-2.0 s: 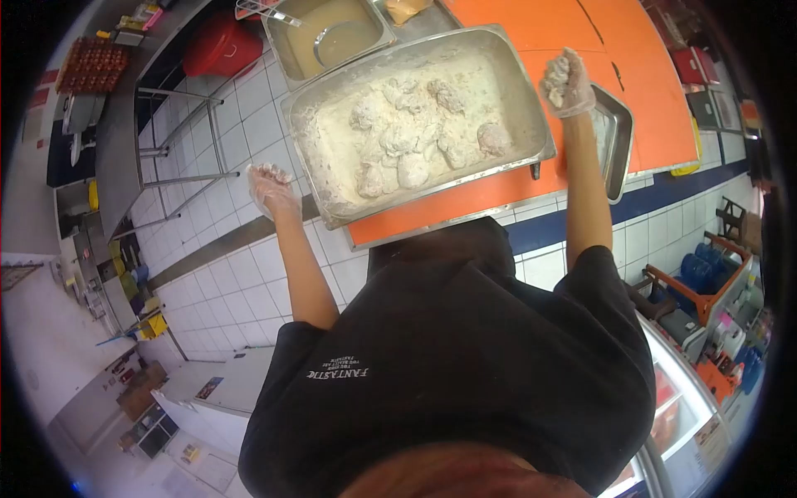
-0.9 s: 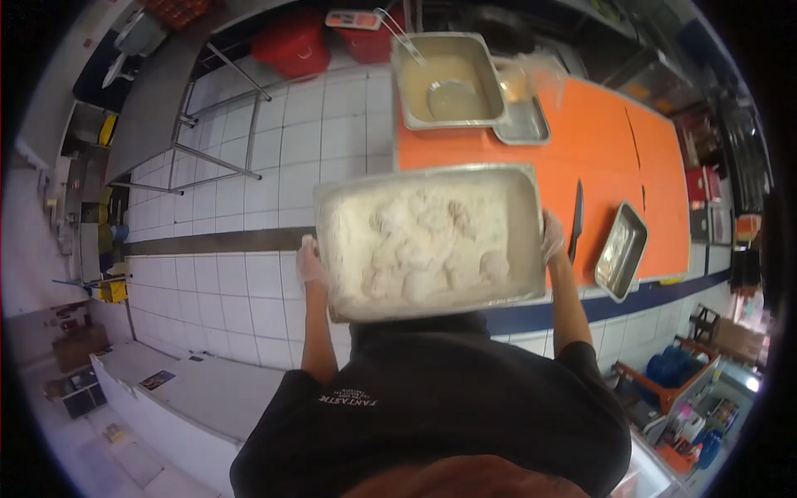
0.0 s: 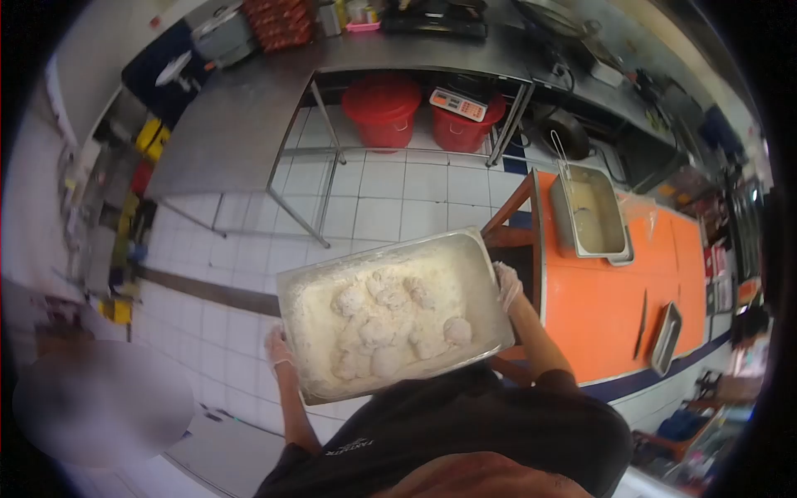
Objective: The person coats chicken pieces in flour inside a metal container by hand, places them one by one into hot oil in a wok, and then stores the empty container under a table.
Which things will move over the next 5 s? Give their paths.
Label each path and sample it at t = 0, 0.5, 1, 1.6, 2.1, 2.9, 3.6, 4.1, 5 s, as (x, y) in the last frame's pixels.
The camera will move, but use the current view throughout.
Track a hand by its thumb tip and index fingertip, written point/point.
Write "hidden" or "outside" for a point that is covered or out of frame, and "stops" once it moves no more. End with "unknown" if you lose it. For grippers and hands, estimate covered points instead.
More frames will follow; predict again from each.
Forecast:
large metal flour container: (394, 314) (417, 146) (447, 74) (486, 63) (498, 62) stops
floured chicken piece: (350, 300) (350, 300) (350, 300) (350, 300) (350, 300) (470, 52) (499, 33) (506, 31) outside
left hand: (275, 326)/(287, 333) (298, 153)/(311, 157) (365, 52)/(373, 60) (420, 38)/(424, 45) (442, 23)/(442, 29) (471, 57)/(467, 53) (493, 31)/(498, 37) (498, 30)/(505, 34) (500, 51)/(484, 48)
right hand: (492, 270)/(485, 269) (502, 121)/(499, 131) (524, 70)/(520, 77) (551, 60)/(545, 62) (556, 50)/(559, 56) (517, 59)/(520, 62) (511, 25)/(506, 30) (511, 30)/(513, 31) outside

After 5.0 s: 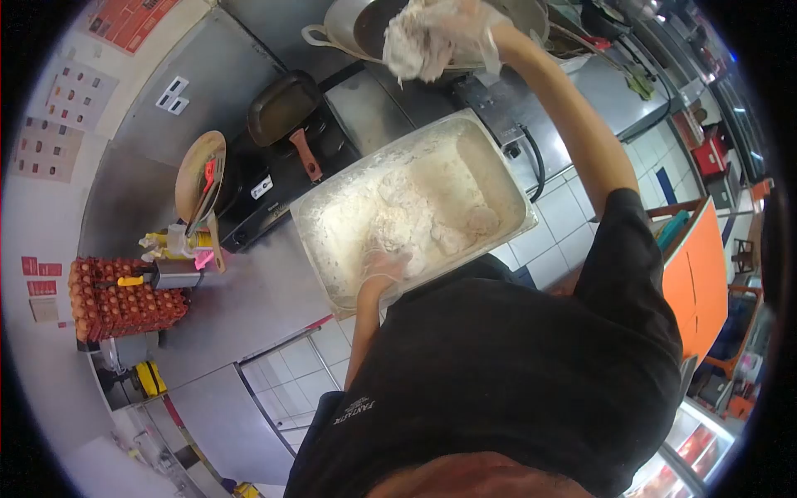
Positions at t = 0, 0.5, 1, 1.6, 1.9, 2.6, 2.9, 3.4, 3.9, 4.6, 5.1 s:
floured chicken piece: (397, 188) (397, 188) (397, 188) (397, 188) (380, 191) (361, 198) (350, 205) (349, 219) (372, 198) (353, 203) (426, 26)
left hand: (411, 255)/(379, 238) (410, 246)/(379, 225) (379, 226)/(374, 223) (403, 216)/(407, 218) (403, 192)/(386, 184) (386, 199)/(379, 201) (376, 207)/(364, 207) (372, 219)/(359, 215) (390, 203)/(375, 201) (367, 203)/(359, 195) (395, 255)/(387, 250)
right hand: (415, 33)/(411, 30) (418, 40)/(424, 37) (404, 97)/(396, 79) (440, 214)/(429, 204) (444, 218)/(436, 205) (448, 195)/(446, 184) (408, 193)/(407, 186) (401, 190)/(397, 183) (420, 179)/(424, 165) (415, 185)/(402, 174) (424, 47)/(410, 34)

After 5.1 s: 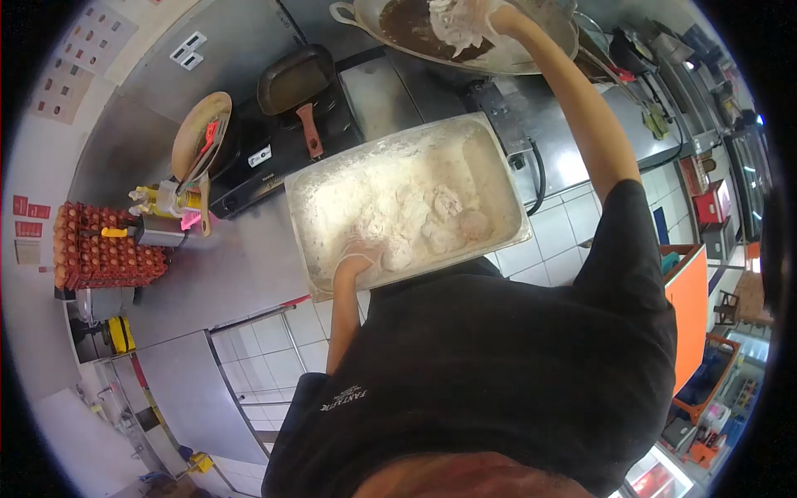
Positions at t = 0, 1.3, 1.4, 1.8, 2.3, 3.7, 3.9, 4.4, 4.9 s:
floured chicken piece: hidden (393, 202) (403, 191) (441, 182) (435, 175) (440, 56) (445, 15) (416, 24) hidden
floured chicken piece: (366, 260) (366, 260) (366, 260) (366, 260) (366, 260) hidden hidden hidden (362, 233)
left hand: (383, 245)/(375, 239) (374, 216)/(361, 203) (371, 224)/(355, 209) (364, 267)/(354, 265) (340, 252)/(337, 239) (387, 254)/(359, 240) (383, 253)/(358, 240) (378, 247)/(364, 235) (379, 244)/(365, 232)
right hand: (451, 43)/(439, 27) (405, 202)/(395, 190) (414, 196)/(407, 183) (446, 179)/(447, 166) (433, 180)/(428, 156) (448, 40)/(429, 23) (447, 8)/outside (427, 18)/(416, 15) (417, 65)/(407, 62)

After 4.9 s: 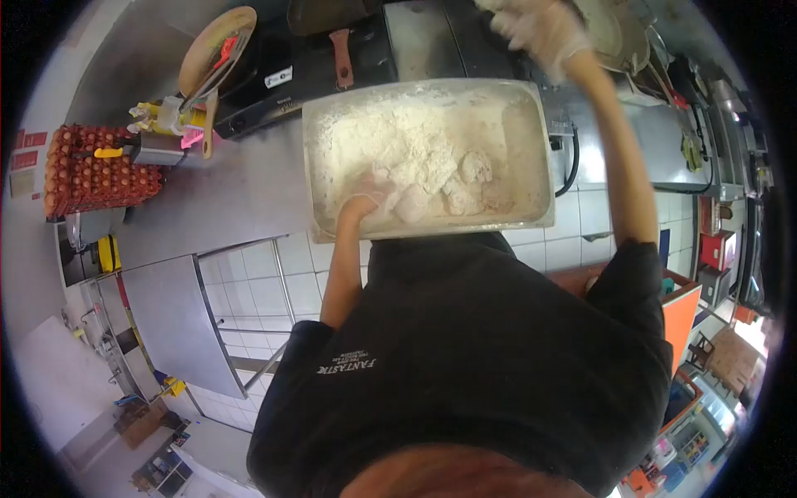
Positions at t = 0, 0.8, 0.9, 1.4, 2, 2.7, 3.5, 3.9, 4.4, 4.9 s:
floured chicken piece: (380, 178) (374, 164) (380, 162) (410, 159) (415, 166) (439, 160) (503, 107) outside (579, 7) hidden
left hand: (395, 192)/(381, 176) (366, 165)/(369, 168) (370, 161)/(371, 162) (409, 168)/(406, 151) (415, 171)/(408, 156) (438, 170)/(438, 154) (420, 201)/(404, 177) (419, 204)/(399, 171) (421, 210)/(390, 170) (415, 199)/(388, 172)
right hand: (498, 17)/(484, 11) (439, 160)/(433, 152) (440, 165)/(432, 155) (454, 148)/(449, 148) (457, 171)/(451, 158) (449, 174)/(451, 153) (526, 84)/(509, 79) outside (585, 0)/outside outside

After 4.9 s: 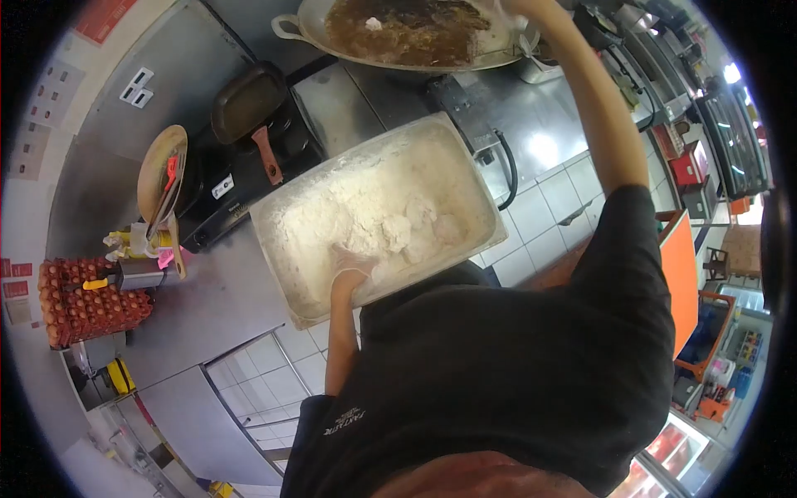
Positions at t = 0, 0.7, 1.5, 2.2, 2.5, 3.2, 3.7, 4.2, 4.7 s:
floured chicken piece: hidden (364, 237) (355, 226) (378, 224) (381, 218) (411, 164) (412, 2) (384, 0) hidden
left hand: (375, 262)/(344, 245) (368, 243)/(343, 228) (352, 229)/(350, 226) (370, 228)/(364, 222) (374, 227)/(375, 219) (381, 257)/(359, 247) (374, 253)/(353, 236) (376, 249)/(354, 232) (378, 270)/(359, 259)
right hand: outside (412, 216)/(410, 208) (415, 213)/(411, 205) (393, 209)/(388, 209) (391, 220)/(389, 205) (438, 154)/(402, 128) outside (373, 1)/(388, 0) (376, 19)/(367, 7)

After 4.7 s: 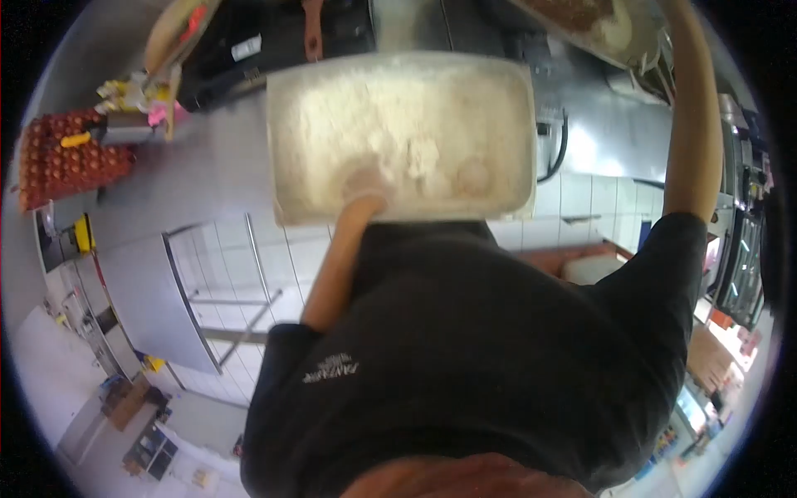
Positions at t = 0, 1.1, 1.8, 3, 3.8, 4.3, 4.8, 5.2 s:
floured chicken piece: hidden (381, 153) (411, 149) outside outside hidden hidden hidden
round pinkish floured chicken piece: (471, 178) (471, 178) (471, 178) (471, 178) (471, 178) (471, 178) (465, 166) (450, 145)
left hand: (388, 189)/(372, 169) (369, 147)/(376, 142) (397, 130)/(410, 127) (399, 160)/(380, 140) (393, 168)/(376, 148) (401, 178)/(380, 156) (407, 174)/(389, 174) (398, 159)/(382, 134)
right hand: outside (428, 143)/(428, 132) (423, 154)/(425, 137) outside outside (481, 91)/(478, 85) (456, 177)/(458, 170) (449, 152)/(439, 142)

